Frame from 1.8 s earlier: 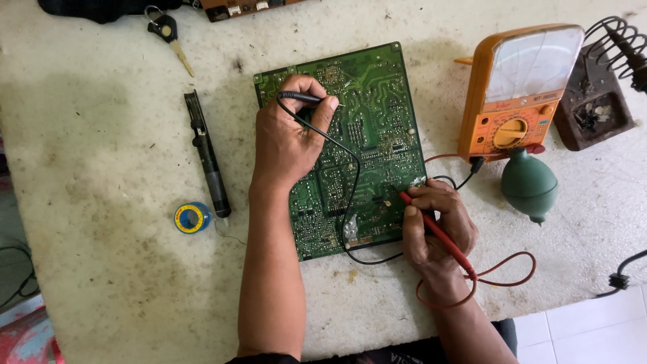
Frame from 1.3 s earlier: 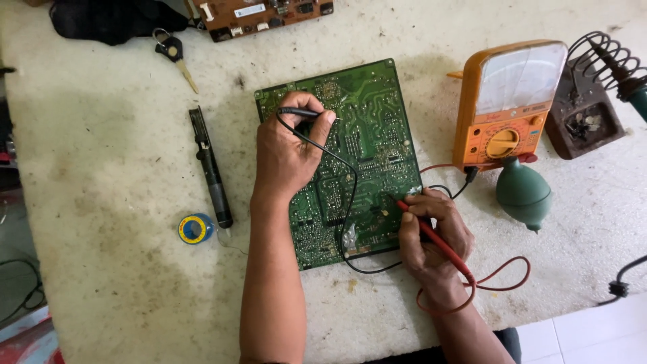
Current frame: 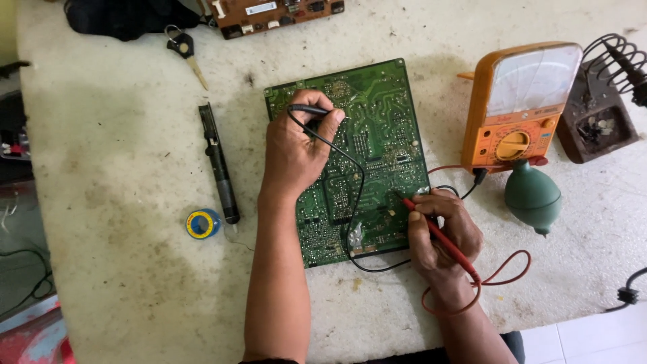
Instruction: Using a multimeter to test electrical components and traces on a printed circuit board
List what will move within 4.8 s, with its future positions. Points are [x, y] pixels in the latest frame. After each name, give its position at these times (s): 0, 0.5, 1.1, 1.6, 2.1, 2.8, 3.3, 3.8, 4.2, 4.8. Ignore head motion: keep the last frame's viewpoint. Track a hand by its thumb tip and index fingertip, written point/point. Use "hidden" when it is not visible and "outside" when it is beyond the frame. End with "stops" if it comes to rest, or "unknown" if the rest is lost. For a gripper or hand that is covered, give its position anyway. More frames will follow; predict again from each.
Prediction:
red multimeter probe: [444, 240] [443, 239] [444, 240] [446, 241] [446, 241] [446, 240] [451, 233] [457, 240] [459, 239] [454, 237]
right hand: [415, 210]/[418, 211] [415, 210]/[419, 211] [415, 211]/[418, 211] [417, 213]/[421, 214] [418, 213]/[421, 213] [417, 212]/[421, 214] [417, 208]/[428, 199] [423, 213]/[433, 215] [426, 210]/[434, 215] [420, 211]/[428, 212]

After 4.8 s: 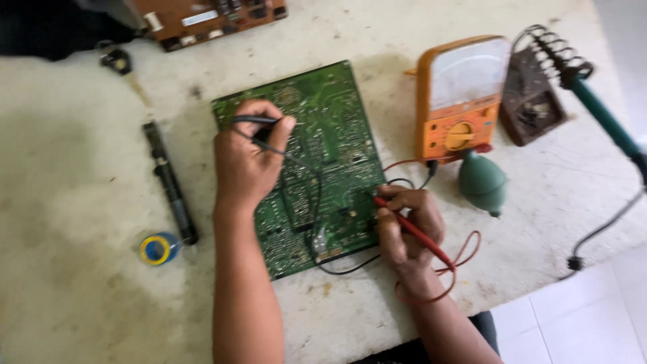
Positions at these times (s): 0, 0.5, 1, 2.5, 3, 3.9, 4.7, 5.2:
right hand: [382, 209]/[390, 210] [376, 212]/[383, 211] [385, 212]/[393, 213] [385, 211]/[393, 212] [384, 211]/[393, 213] [393, 207]/[401, 208] [390, 200]/[399, 201] [391, 200]/[399, 199]

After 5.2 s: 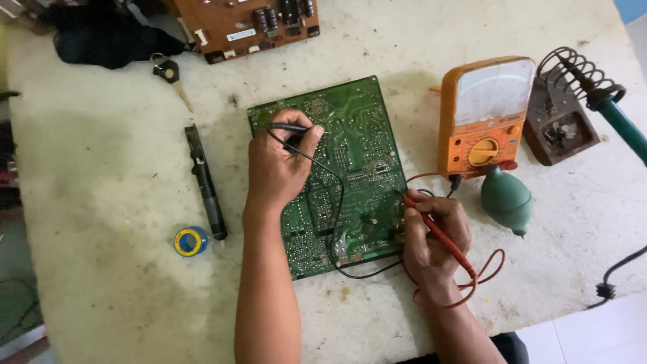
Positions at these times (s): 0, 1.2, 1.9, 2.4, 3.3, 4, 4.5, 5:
right hand: [408, 208]/[416, 207] [410, 206]/[419, 208] [410, 207]/[420, 209] [410, 204]/[419, 204] [414, 197]/[422, 196] [418, 198]/[426, 196] [420, 200]/[430, 197] [415, 202]/[424, 201]

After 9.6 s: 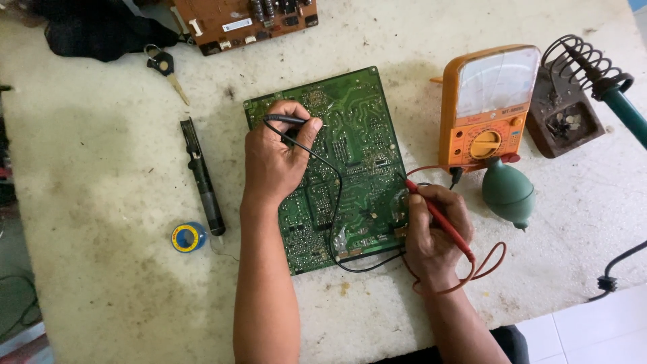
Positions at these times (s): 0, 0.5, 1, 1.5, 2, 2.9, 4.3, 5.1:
red multimeter probe: [441, 219] [440, 217] [441, 217] [440, 216] [440, 217] [520, 165] [421, 129] [418, 127]
right hand: [416, 195]/[422, 190] [417, 192]/[423, 189] [413, 192]/[420, 187] [413, 193]/[419, 190] [418, 196]/[418, 193] [479, 148]/[498, 137] [382, 116]/[387, 111] [381, 116]/[386, 111]

